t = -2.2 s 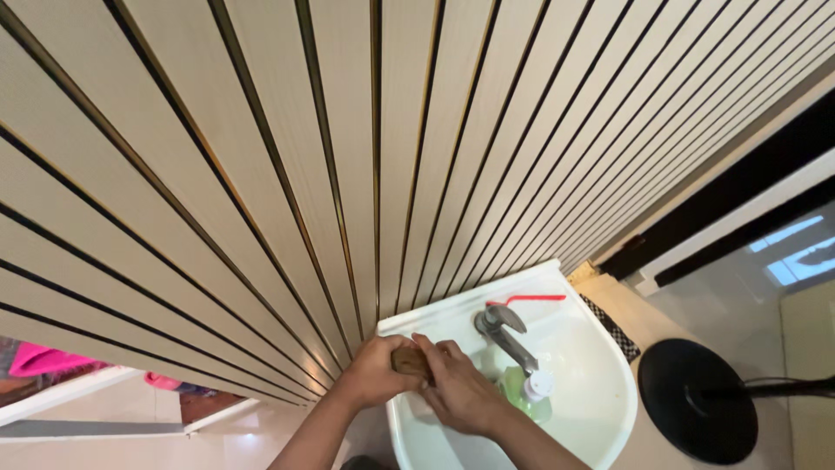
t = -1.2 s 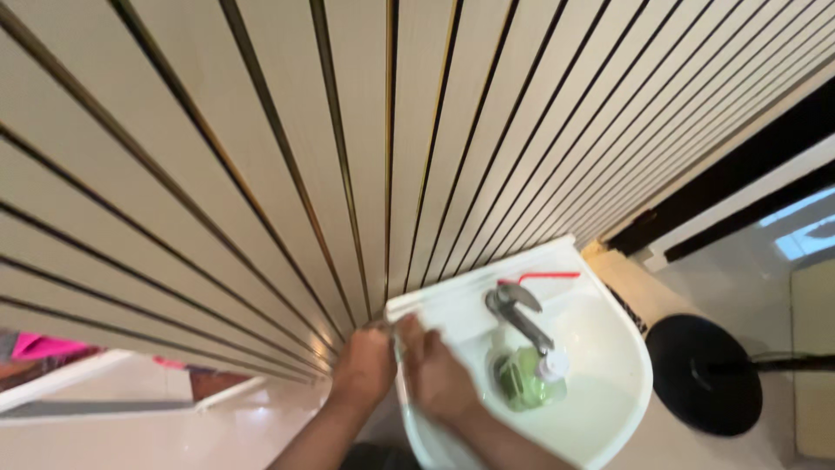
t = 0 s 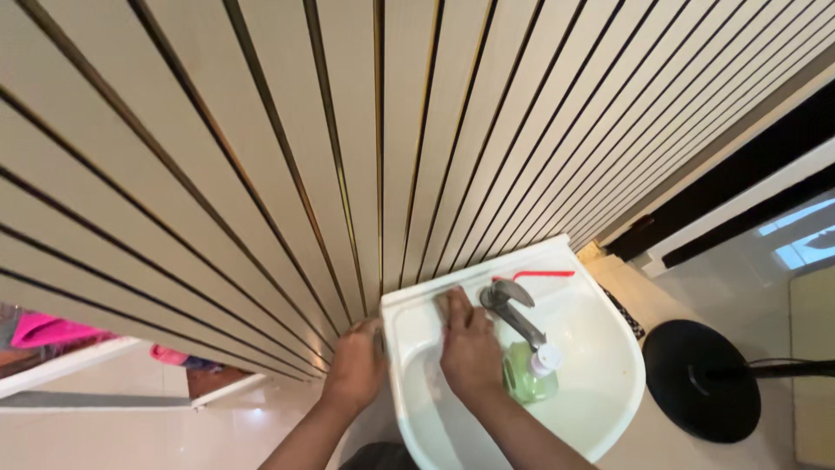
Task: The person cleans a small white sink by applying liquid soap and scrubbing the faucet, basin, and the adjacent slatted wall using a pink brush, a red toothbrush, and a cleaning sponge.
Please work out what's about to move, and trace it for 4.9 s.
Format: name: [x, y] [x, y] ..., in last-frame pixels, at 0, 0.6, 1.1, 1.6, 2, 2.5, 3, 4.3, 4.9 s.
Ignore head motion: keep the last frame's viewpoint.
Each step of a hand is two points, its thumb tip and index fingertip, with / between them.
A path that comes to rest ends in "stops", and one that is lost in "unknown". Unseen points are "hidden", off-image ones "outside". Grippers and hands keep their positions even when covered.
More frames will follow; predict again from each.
brown scrub brush: [450, 307] [430, 395] [411, 393] [513, 422] [523, 425] [574, 385] [569, 374] [571, 402] [563, 399]
green soap pump bottle: [531, 371] [531, 371] [531, 371] [531, 371] [531, 371] [533, 370] [537, 382] [531, 379] [492, 300]
left hand: [371, 346]/[379, 319] [363, 372]/[366, 339] [379, 370]/[388, 347] [401, 383]/[404, 363] [505, 397]/[490, 357] [540, 364]/[533, 349] [561, 358]/[542, 345] [550, 380]/[537, 355] [501, 285]/[492, 273]
right hand: [449, 333]/[458, 296] [442, 413]/[414, 376] [421, 427]/[425, 385] [488, 455]/[473, 437] [537, 451]/[515, 439] [585, 401]/[575, 384] [584, 352]/[553, 354] [583, 375]/[553, 382] [578, 378]/[548, 380]

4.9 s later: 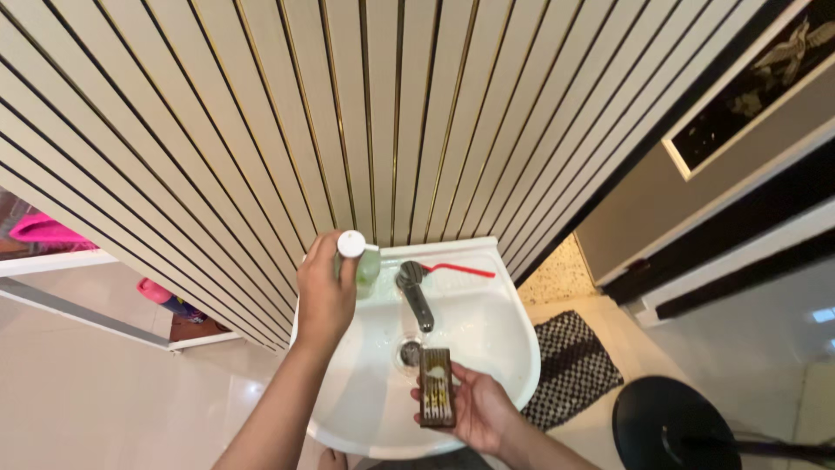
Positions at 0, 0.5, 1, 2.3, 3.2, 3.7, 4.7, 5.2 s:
brown scrub brush: [436, 388] [412, 401] [317, 412] [313, 382] [326, 420] [396, 424] [497, 353] [495, 334]
green soap pump bottle: [357, 266] [347, 270] [338, 269] stops
left hand: [353, 247]/[346, 235] [358, 269]/[328, 226] [313, 329]/[271, 263] [280, 389]/[294, 327] [274, 384]/[294, 333] [288, 373]/[305, 332] [310, 384]/[310, 349] [315, 381]/[312, 350]
right hand: [456, 370]/[427, 367] [415, 410]/[410, 380] [329, 431]/[321, 397] [319, 407]/[326, 381] [344, 443]/[333, 419] [400, 439]/[383, 431] [500, 362]/[498, 363] [502, 346]/[493, 333]

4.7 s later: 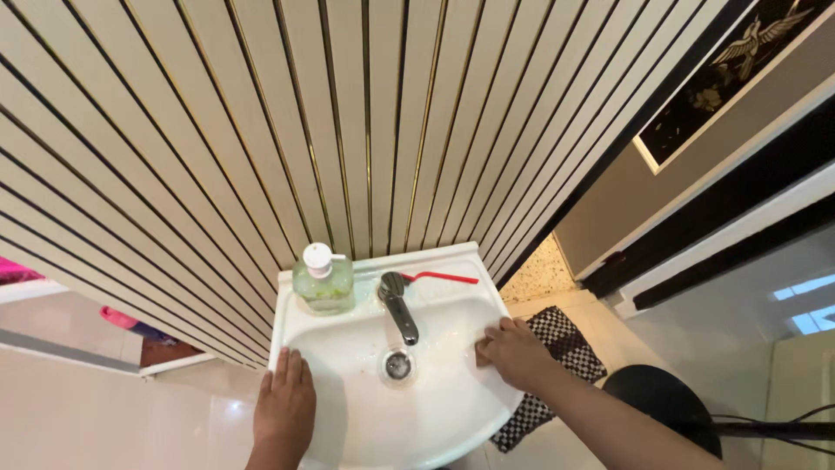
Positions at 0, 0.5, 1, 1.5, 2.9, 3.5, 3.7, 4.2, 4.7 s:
brown scrub brush: [485, 351] [483, 333] [462, 377] [449, 375] [453, 356] [326, 395] [382, 345] [391, 364] [413, 349]
left hand: [302, 396]/[300, 360] [307, 392]/[303, 361] [316, 401]/[311, 379] [377, 357]/[369, 316] [305, 422]/[321, 388] [290, 417]/[304, 390] [285, 419]/[298, 397] [275, 406]/[277, 408] [273, 405]/[279, 405]
right hand: [489, 359]/[487, 361] [490, 344]/[481, 332] [466, 372]/[453, 359] [451, 392]/[442, 380] [462, 373]/[458, 349] [334, 401]/[324, 392] [380, 371]/[369, 357] [383, 382]/[383, 361] [405, 348]/[406, 365]

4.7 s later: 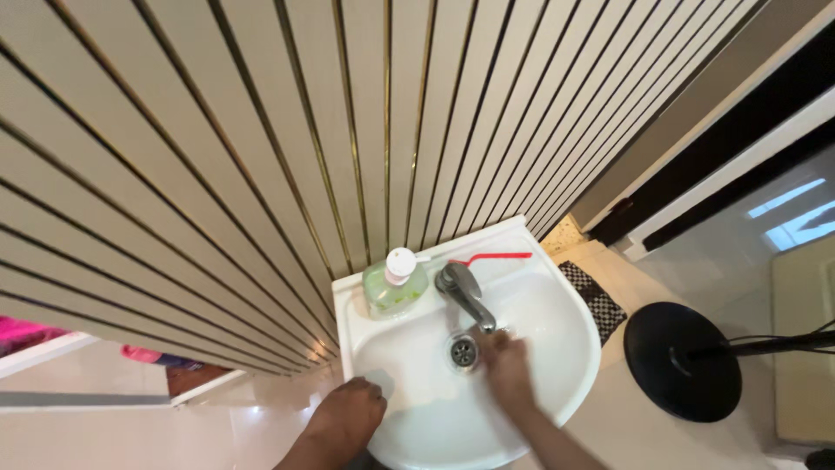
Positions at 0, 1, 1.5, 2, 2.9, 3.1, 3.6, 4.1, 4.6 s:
brown scrub brush: [488, 342] [460, 359] [501, 334] [494, 325] [515, 295] [444, 334] [452, 334] [444, 333] [396, 351]
left hand: [365, 422]/[369, 420] [381, 414]/[385, 411] [374, 409]/[380, 406] [369, 419]/[373, 416] [370, 420]/[379, 404] [376, 416]/[384, 402] [375, 408]/[391, 379] [385, 425]/[368, 357] [390, 431]/[363, 349]
right hand: [481, 342]/[482, 359] [466, 376]/[459, 368] [500, 358]/[502, 341] [485, 318]/[494, 325] [504, 302]/[526, 306] [453, 328]/[476, 327] [450, 327]/[468, 336] [443, 323]/[460, 338] [406, 339]/[426, 348]

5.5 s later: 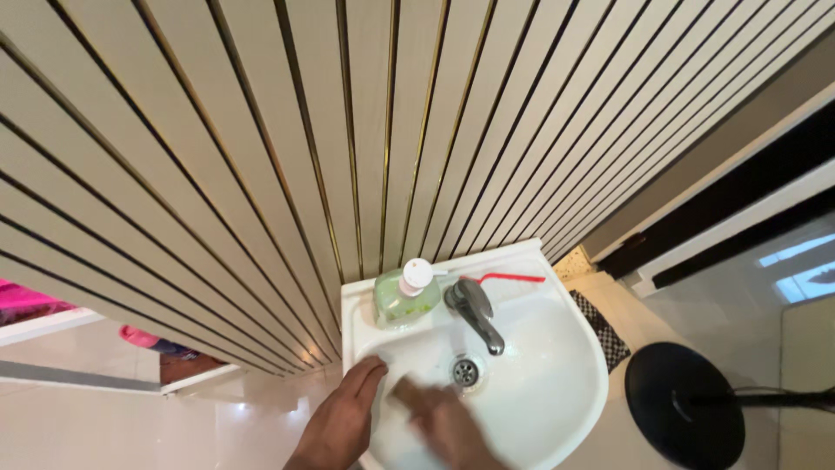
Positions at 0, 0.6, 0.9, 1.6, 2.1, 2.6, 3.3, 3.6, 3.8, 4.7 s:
brown scrub brush: [411, 396] [417, 458] [379, 462] [480, 450] [522, 418] [551, 406] [573, 373] [554, 351] [562, 322] [512, 355]
left hand: [356, 406]/[380, 367] [347, 400]/[363, 378] [351, 407]/[372, 383] [366, 423]/[384, 411] [391, 447]/[389, 440] [458, 438]/[453, 418] [546, 367]/[537, 360] [505, 290]/[508, 268] [492, 293]/[489, 278] [514, 296]/[507, 288]
right hand: [416, 419]/[410, 390] outside/[413, 451] outside/[381, 458] [486, 461]/[479, 445] [518, 452]/[514, 427] [553, 413]/[539, 404] [584, 370]/[569, 361] [565, 358]/[556, 340] [570, 347]/[565, 325] [515, 356]/[509, 352]

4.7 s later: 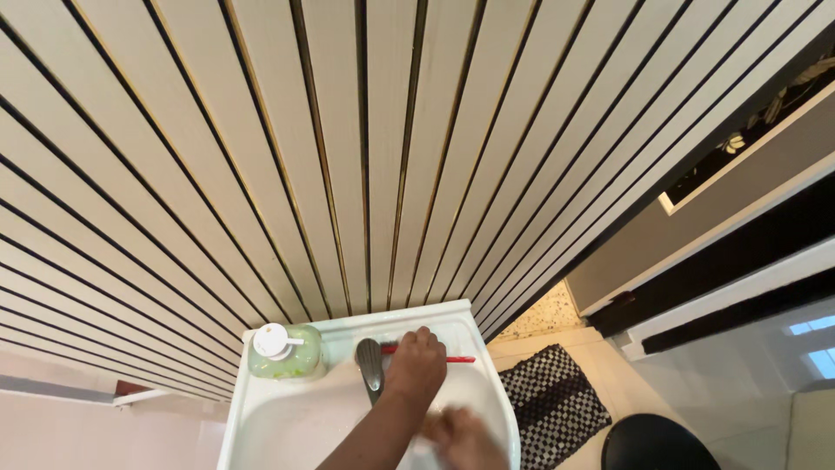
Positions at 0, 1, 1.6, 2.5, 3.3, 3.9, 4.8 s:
brown scrub brush: [436, 427] [416, 422] stops
red toothbrush: [431, 356] [435, 419] [390, 381] [388, 342] [411, 365] [433, 373] [386, 373]
left hand: [433, 365]/[429, 355] [409, 451]/[411, 433] [370, 369]/[364, 350] [366, 354]/[364, 346] [356, 374]/[366, 364] [349, 391]/[358, 389] [343, 428]/[337, 392]
right hand: [438, 429]/[435, 423] [445, 424]/[449, 427] [404, 391]/[398, 415] [402, 337]/[421, 361] [417, 359]/[437, 389] [445, 376]/[464, 381] [412, 409]/[422, 415]

